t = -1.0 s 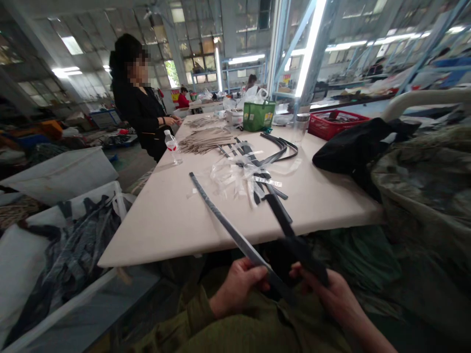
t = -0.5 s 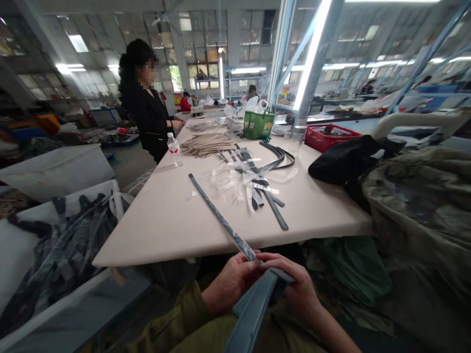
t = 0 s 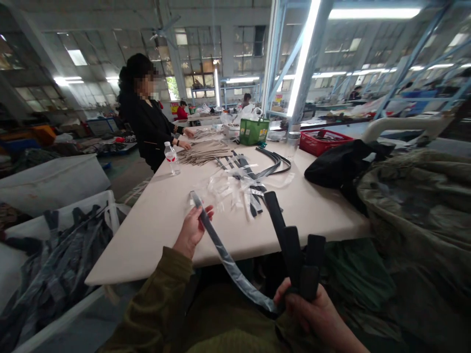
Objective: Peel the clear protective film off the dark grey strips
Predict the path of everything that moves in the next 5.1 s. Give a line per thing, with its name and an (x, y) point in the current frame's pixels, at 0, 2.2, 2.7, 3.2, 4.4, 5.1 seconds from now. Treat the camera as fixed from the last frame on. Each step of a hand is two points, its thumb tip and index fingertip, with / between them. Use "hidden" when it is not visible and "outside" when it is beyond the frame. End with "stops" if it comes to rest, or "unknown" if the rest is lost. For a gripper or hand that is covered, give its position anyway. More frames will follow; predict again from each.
dark grey strip in clear film: (227, 261) (25, 304) hidden hidden hidden hidden
bunch of dark grey strips: (300, 265) hidden (295, 223) (302, 235) (253, 214) (236, 207)
left hand: (205, 207)/(206, 203) (25, 316)/(34, 277) unknown

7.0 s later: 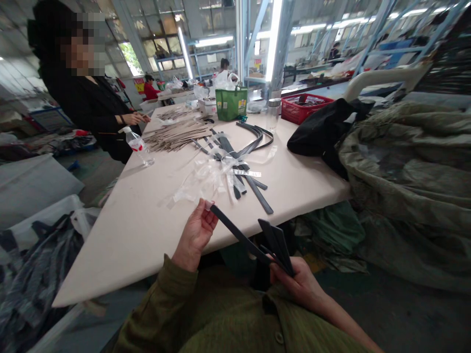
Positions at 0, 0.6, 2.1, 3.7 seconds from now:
bunch of dark grey strips: (278, 247) (276, 246) (267, 248) (313, 289)
dark grey strip: (243, 238) (242, 238) (240, 244) (257, 262)
clear plastic film sleeve: (197, 186) (196, 187) (198, 198) (213, 218)
left hand: (204, 201)/(205, 204) (204, 201)/(205, 205) (255, 256)/(257, 258) (278, 277)/(278, 278)
right hand: (271, 263)/(275, 283) (270, 262)/(275, 283) (272, 270)/(275, 284) (300, 302)/(313, 321)

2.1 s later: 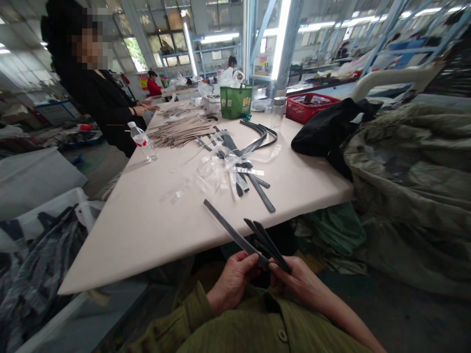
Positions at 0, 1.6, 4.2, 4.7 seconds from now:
bunch of dark grey strips: (269, 246) (314, 287) (328, 331) outside
dark grey strip: (241, 241) (258, 260) (259, 245) (269, 253)
clear plastic film sleeve: (202, 194) (215, 215) (248, 231) (260, 243)
left hand: (257, 253)/(258, 255) (280, 275)/(279, 276) (315, 311)/(307, 305) (303, 284)/(302, 274)
right hand: (274, 268)/(276, 281) (300, 300)/(312, 320) (317, 315)/(311, 319) (325, 317)/(312, 304)

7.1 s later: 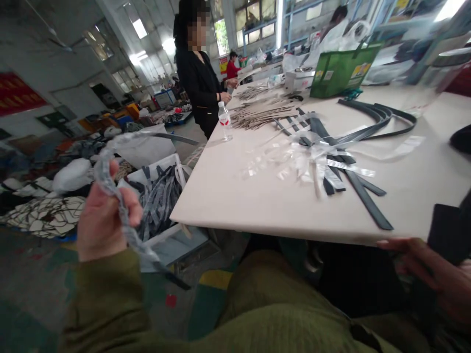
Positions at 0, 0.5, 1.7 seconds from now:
bunch of dark grey strips: (450, 235) (386, 250) (313, 195)
left hand: (118, 191)/(115, 163) (212, 164)/(209, 167) (319, 242)/(312, 227)
right hand: (398, 232)/(384, 242) (364, 255)/(345, 264) (313, 219)/(315, 225)

